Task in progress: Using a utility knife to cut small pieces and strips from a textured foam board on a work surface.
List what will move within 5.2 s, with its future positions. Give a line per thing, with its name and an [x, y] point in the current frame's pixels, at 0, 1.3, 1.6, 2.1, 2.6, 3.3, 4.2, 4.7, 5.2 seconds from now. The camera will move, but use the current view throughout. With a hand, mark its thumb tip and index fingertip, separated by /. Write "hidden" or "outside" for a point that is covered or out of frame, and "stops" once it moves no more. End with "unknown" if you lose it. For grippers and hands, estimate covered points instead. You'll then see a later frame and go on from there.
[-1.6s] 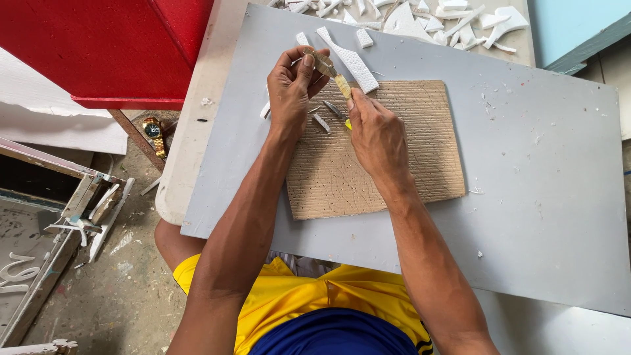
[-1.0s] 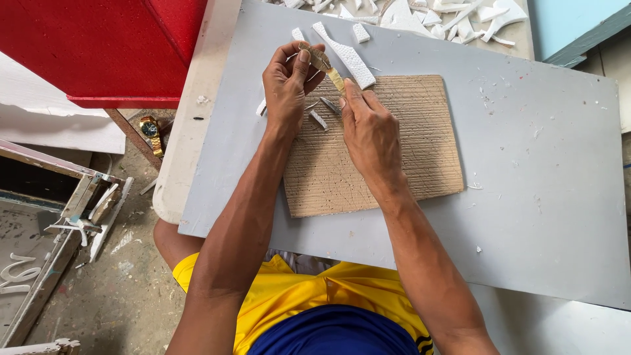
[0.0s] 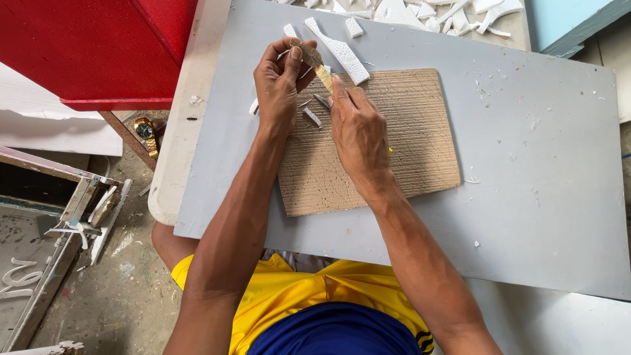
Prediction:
craft knife with tape-wrapped handle: [327, 83] [343, 78] [333, 84] [347, 74] [343, 56] [326, 82] [321, 86] [323, 86] [334, 83]
left hand: [298, 48]/[300, 45] [296, 49]/[297, 44] [296, 49]/[297, 45] [299, 49]/[299, 47] [311, 55]/[313, 52] [297, 50]/[298, 46] stops
right hand: [331, 102]/[338, 77] [343, 99]/[351, 75] [337, 101]/[342, 79] [349, 91]/[355, 71] [323, 70]/[333, 60] [327, 103]/[339, 77] [322, 102]/[332, 80] [323, 101]/[333, 82] [334, 97]/[334, 92]

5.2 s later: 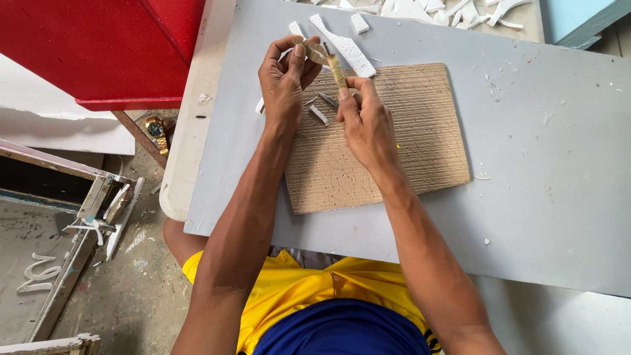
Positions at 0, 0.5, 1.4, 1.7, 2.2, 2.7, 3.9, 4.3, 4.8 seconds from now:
craft knife with tape-wrapped handle: [340, 79] [332, 79] [332, 79] [332, 80] [334, 78] [329, 77] stops

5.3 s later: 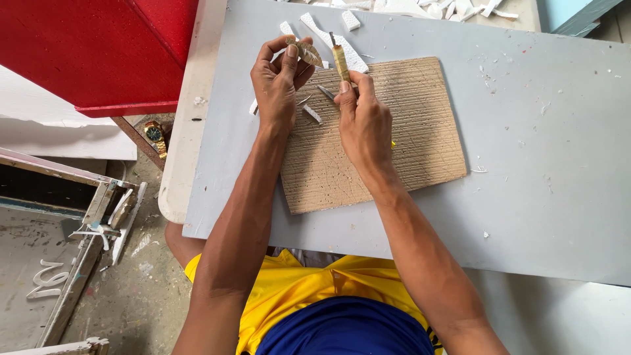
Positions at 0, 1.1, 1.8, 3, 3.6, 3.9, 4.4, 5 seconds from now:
craft knife with tape-wrapped handle: [343, 69] [370, 57] [350, 74] [330, 78] [327, 79] stops
small brown leaf-shaped foam piece: [309, 53] [321, 76] [320, 51] [315, 48] stops
left hand: [294, 47]/[295, 42] [316, 61]/[329, 50] [311, 56]/[317, 48] [308, 54]/[310, 47] stops
right hand: [344, 86]/[345, 77] [347, 71]/[347, 59] [350, 84]/[339, 83] [330, 91]/[326, 83] [324, 92]/[325, 80] [324, 91]/[325, 80] [327, 97]/[335, 75] [323, 98]/[332, 76]

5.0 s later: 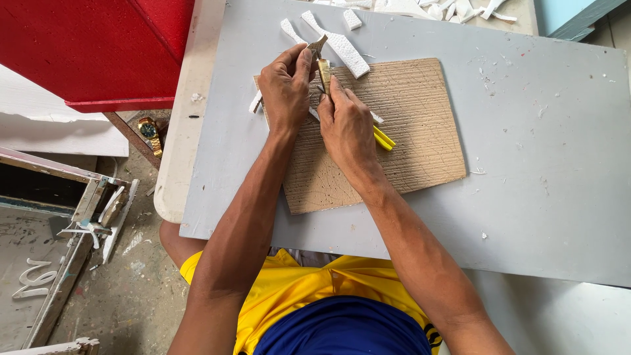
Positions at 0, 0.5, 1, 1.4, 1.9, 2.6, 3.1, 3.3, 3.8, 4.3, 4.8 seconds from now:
craft knife with tape-wrapped handle: [326, 79] [326, 80] [327, 76] [323, 79] [322, 80] [321, 81] [320, 80] [320, 80] [317, 80] [335, 75] [361, 54]
small brown leaf-shaped foam piece: [314, 47] [315, 48] [310, 44] [312, 43] [313, 43] [311, 43] [310, 44] [311, 43] [312, 44] [310, 44] [343, 51]
left hand: [309, 52]/[310, 45] [309, 53]/[309, 44] [304, 51]/[302, 41] [306, 51]/[305, 41] [307, 51]/[305, 40] [305, 51]/[303, 40] [305, 51]/[303, 40] [305, 51]/[303, 40] [305, 50]/[303, 41] [304, 52]/[300, 40] [345, 65]/[350, 49]
right hand: [325, 97]/[333, 75] [325, 97]/[333, 75] [324, 97]/[334, 77] [322, 96]/[326, 77] [321, 95]/[320, 79] [321, 97]/[325, 81] [321, 98]/[328, 76] [320, 98]/[328, 77] [311, 103]/[325, 78] [326, 96]/[342, 74] [351, 69]/[364, 44]

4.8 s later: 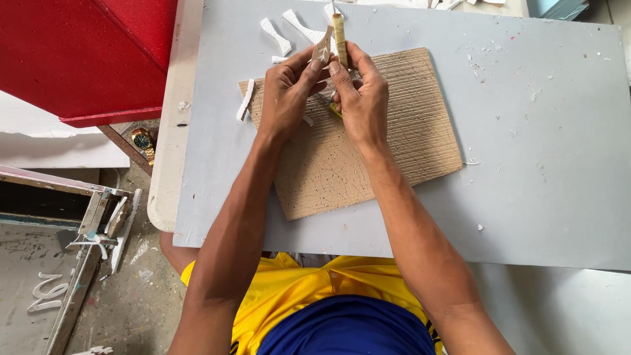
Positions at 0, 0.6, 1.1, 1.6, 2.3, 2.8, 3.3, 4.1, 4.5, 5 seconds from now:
craft knife with tape-wrapped handle: [341, 51] [314, 65] [313, 72] [310, 76] [311, 77] [308, 80] [307, 79] [302, 81] [324, 70] [345, 59]
small brown leaf-shaped foam piece: [322, 49] [296, 36] [287, 37] [287, 38] [288, 38] [286, 39] [283, 41] [282, 41] [282, 41] [319, 79]
left hand: [324, 64]/[329, 47] [291, 51]/[295, 43] [281, 49]/[287, 45] [280, 49]/[285, 46] [283, 50]/[284, 46] [282, 50]/[284, 47] [278, 49]/[280, 47] [277, 50]/[280, 48] [276, 49]/[279, 48] [307, 76]/[318, 74]
right hand: [331, 67]/[344, 41] [316, 85]/[319, 62] [317, 95]/[322, 74] [314, 96]/[320, 74] [313, 95]/[319, 76] [310, 97]/[317, 78] [311, 99]/[316, 78] [306, 103]/[311, 78] [324, 95]/[332, 71] [332, 76]/[332, 75]

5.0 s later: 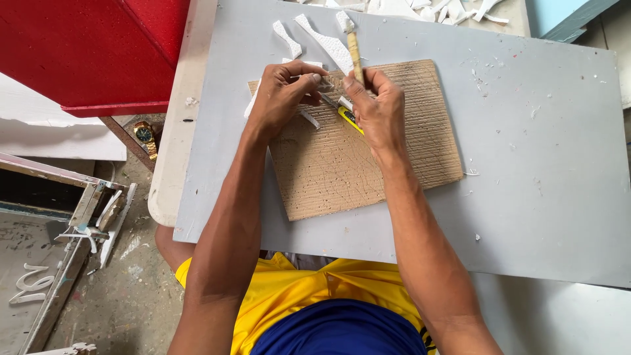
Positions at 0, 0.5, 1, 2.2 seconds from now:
craft knife with tape-wrapped handle: [357, 65] [351, 73] [379, 62] [356, 62]
small brown leaf-shaped foam piece: [330, 83] [318, 56] [338, 76] [238, 2]
left hand: [319, 79]/[330, 78] [326, 68]/[326, 37] [330, 81]/[324, 67] [224, 24]/[231, 28]
right hand: [344, 81]/[344, 80] [338, 88]/[339, 88] [356, 69]/[365, 71] [340, 76]/[343, 72]

